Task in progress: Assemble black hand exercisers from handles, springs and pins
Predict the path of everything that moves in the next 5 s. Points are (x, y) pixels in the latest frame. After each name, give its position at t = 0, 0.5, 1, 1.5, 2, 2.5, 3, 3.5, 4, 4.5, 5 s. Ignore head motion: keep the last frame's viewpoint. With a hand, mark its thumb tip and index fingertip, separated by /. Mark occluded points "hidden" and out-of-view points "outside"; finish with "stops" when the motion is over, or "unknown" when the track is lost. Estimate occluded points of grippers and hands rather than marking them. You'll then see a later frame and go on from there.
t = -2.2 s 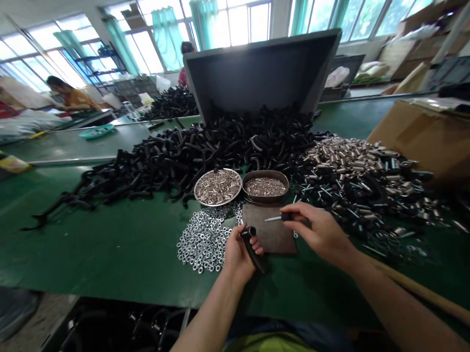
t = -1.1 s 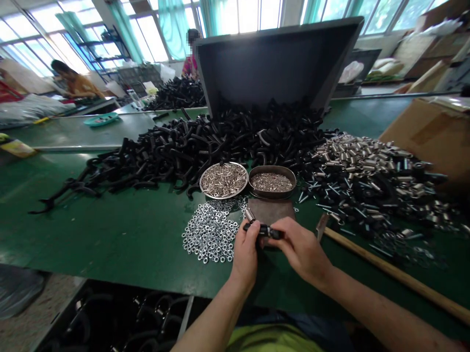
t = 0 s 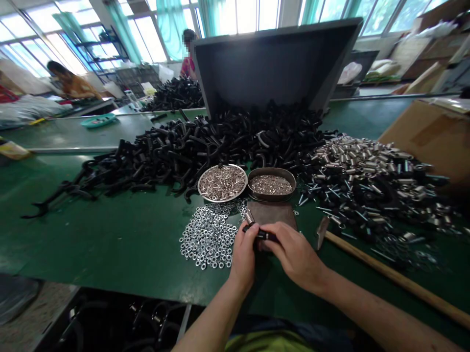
black exerciser handle with spring: (253, 235) (253, 228) (264, 235) (265, 235) (268, 239) (269, 240) (257, 222) (258, 239) (260, 237) (258, 237) (262, 237)
black adjusting knob with screw: (270, 237) (264, 232) (270, 241) (270, 242) (272, 245) (273, 245) (261, 234) (249, 222) stops
left hand: (255, 224)/(257, 226) (273, 236)/(254, 223) (278, 252)/(265, 228) (274, 251)/(264, 231) (274, 250)/(268, 225) (274, 252)/(270, 225) (264, 223)/(257, 213) (246, 218)/(254, 222) (247, 216)/(258, 220) (246, 215)/(255, 218) (248, 215)/(260, 218)
right hand: (268, 237)/(262, 228) (258, 208)/(261, 219) (232, 179)/(232, 181) (270, 220)/(265, 221) (278, 216)/(275, 216) (280, 189)/(282, 188) (279, 180)/(279, 183) (270, 187)/(270, 184) (279, 196)/(276, 198) (273, 187)/(270, 187) (282, 202)/(281, 201)

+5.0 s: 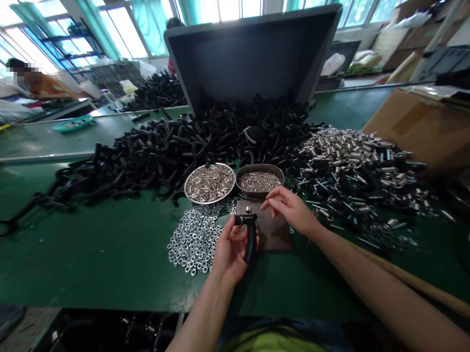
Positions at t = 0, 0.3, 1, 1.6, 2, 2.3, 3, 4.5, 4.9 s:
black exerciser handle with spring: (250, 238) (254, 241) (258, 244) (257, 230) (258, 237) (259, 235) (259, 235) hidden (278, 248)
black adjusting knob with screw: (238, 220) (242, 223) (247, 225) (259, 237) (267, 245) (267, 245) (266, 245) hidden hidden
wooden-handled hammer: (386, 267) (386, 267) (386, 267) (386, 267) (390, 269) (386, 264) (348, 264) (368, 267) (368, 267)
black hooked exerciser handle: hidden hidden hidden hidden hidden hidden hidden (169, 204) (156, 212)
left hand: (235, 216)/(248, 217) (238, 219)/(252, 220) (244, 220)/(258, 222) (269, 242)/(264, 218) (268, 251)/(259, 226) (268, 251)/(260, 228) (267, 252)/(259, 229) (169, 196)/(168, 192) (156, 210)/(155, 209)
right hand: (269, 200)/(269, 199) (266, 225)/(272, 225) (263, 224)/(267, 226) (269, 224)/(264, 222) (318, 235)/(319, 226) (336, 233)/(328, 227) (305, 236)/(293, 223) unknown

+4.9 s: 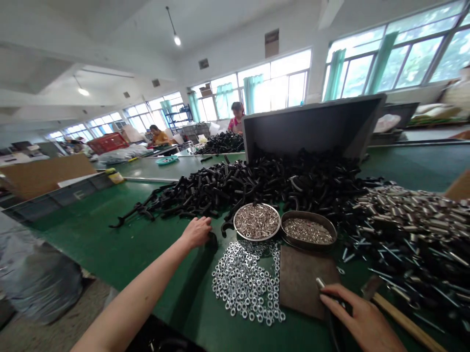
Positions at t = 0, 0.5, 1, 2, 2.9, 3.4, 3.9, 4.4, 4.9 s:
black exerciser handle with spring: (333, 321) outside outside (322, 329) (316, 315) (316, 315) (316, 315) (316, 318) (316, 319)
wooden-handled hammer: (415, 330) (415, 330) (415, 330) (415, 330) (415, 330) (415, 330) (415, 330) outside (412, 321)
black hooked exerciser handle: (208, 238) (279, 309) (295, 312) (299, 331) (288, 298) (288, 298) (288, 298) (290, 285) (291, 286)
left hand: (212, 235)/(211, 234) (304, 301)/(288, 272) (333, 321)/(305, 280) outside/(304, 291) (254, 224)/(253, 225) (260, 223)/(256, 225) (292, 273)/(289, 279) (304, 277)/(300, 282) (309, 286)/(302, 290)
right hand: (324, 296)/(320, 294) (326, 297)/(319, 303) (332, 309)/(322, 307) (308, 313)/(309, 320) (259, 218)/(258, 220) (295, 246)/(292, 249) (304, 259)/(296, 258) (371, 304)/(372, 298) (358, 277)/(342, 257)

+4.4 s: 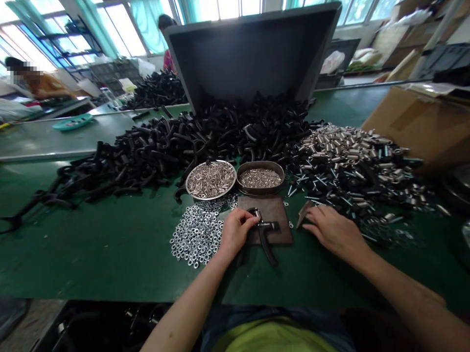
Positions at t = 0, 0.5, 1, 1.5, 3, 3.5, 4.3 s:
black exerciser handle with spring: (266, 244) (266, 245) (266, 245) (241, 224) (247, 236) stops
black adjusting knob with screw: (275, 226) (275, 226) hidden hidden (244, 217) (244, 217) hidden
wooden-handled hammer: (360, 250) (324, 225) (320, 249) (361, 246) hidden (313, 227) (361, 251)
black hooked exerciser handle: (246, 227) (246, 228) (244, 229) (259, 239) (268, 244) stops
left hand: (256, 218)/(253, 222) (260, 224)/(254, 229) (251, 237)/(246, 227) (258, 234)/(258, 225) (254, 178)/(256, 177) (255, 177)/(255, 175) (266, 229)/(263, 227)
right hand: (304, 222)/(305, 217) (297, 206)/(287, 193) (285, 235)/(268, 219) (312, 219)/(306, 214) (268, 212)/(268, 212) (267, 213)/(268, 212) (318, 232)/(318, 225)

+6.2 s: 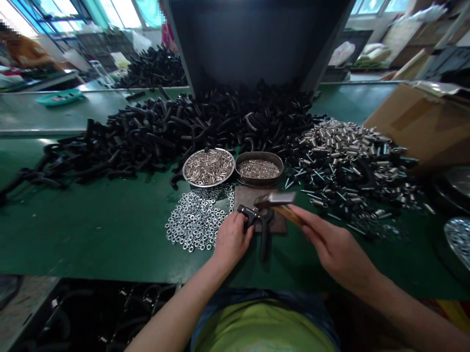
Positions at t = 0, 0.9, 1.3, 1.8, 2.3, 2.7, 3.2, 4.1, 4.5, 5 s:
black exerciser handle with spring: (245, 217) (168, 200) (115, 231) stops
black adjusting knob with screw: (242, 208) (162, 195) (143, 204) (120, 214) stops
wooden-handled hammer: (327, 240) (359, 242) (348, 233) (356, 223) (351, 236) stops
black hooked exerciser handle: (264, 233) (186, 209) (164, 217) (137, 227) stops
black exerciser handle with socket: hidden hidden hidden (236, 149) (210, 132) (176, 201) (218, 212) (248, 238) (258, 234) (262, 238)
silver coil spring: hidden hidden hidden hidden hidden (309, 160) (275, 217) (271, 211) (273, 215) (272, 219)
left hand: (249, 227)/(248, 226) (176, 204)/(170, 209) (165, 184)/(165, 184) (237, 152)/(235, 148) (220, 136)/(214, 131) (191, 196)/(190, 195) (215, 215)/(220, 212) (261, 228)/(257, 228) (276, 228)/(265, 229) (278, 235)/(269, 238)
right hand: (301, 231)/(286, 211) (327, 234)/(324, 217) (318, 228)/(312, 218) (321, 208)/(311, 202) (308, 162)/(307, 164) (305, 163)/(303, 160) (273, 217)/(271, 215) (265, 213)/(266, 208) (266, 217)/(264, 215) (288, 173)/(282, 174)

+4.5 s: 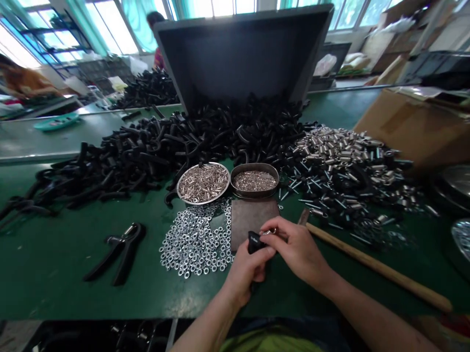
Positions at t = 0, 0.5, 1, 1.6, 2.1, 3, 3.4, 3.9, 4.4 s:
black exerciser handle with socket: (255, 254) (259, 259) (246, 243) (255, 245) (247, 256) (238, 245) (235, 240) (242, 230) (248, 234)
silver coil spring: (269, 233) (269, 237) (251, 220) (261, 227) (251, 225) (233, 223) (231, 220) (244, 217) (252, 219)
black adjusting knob with screw: hidden hidden hidden hidden (282, 184) (253, 237) (251, 238) (250, 238) (255, 240)
left hand: (273, 247)/(263, 247) (275, 255)/(268, 258) (251, 228)/(258, 237) (263, 234)/(264, 248) (236, 225)/(255, 241) (238, 232)/(242, 242) (235, 228)/(236, 234) (256, 241)/(240, 226) (259, 246)/(245, 226)
right hand: (262, 235)/(259, 234) (282, 183)/(277, 184) (282, 178)/(280, 180) (265, 223)/(264, 226) (281, 187)/(279, 183) (251, 237)/(246, 229) (249, 238)/(246, 231) (235, 199)/(238, 205) (211, 175)/(212, 176)

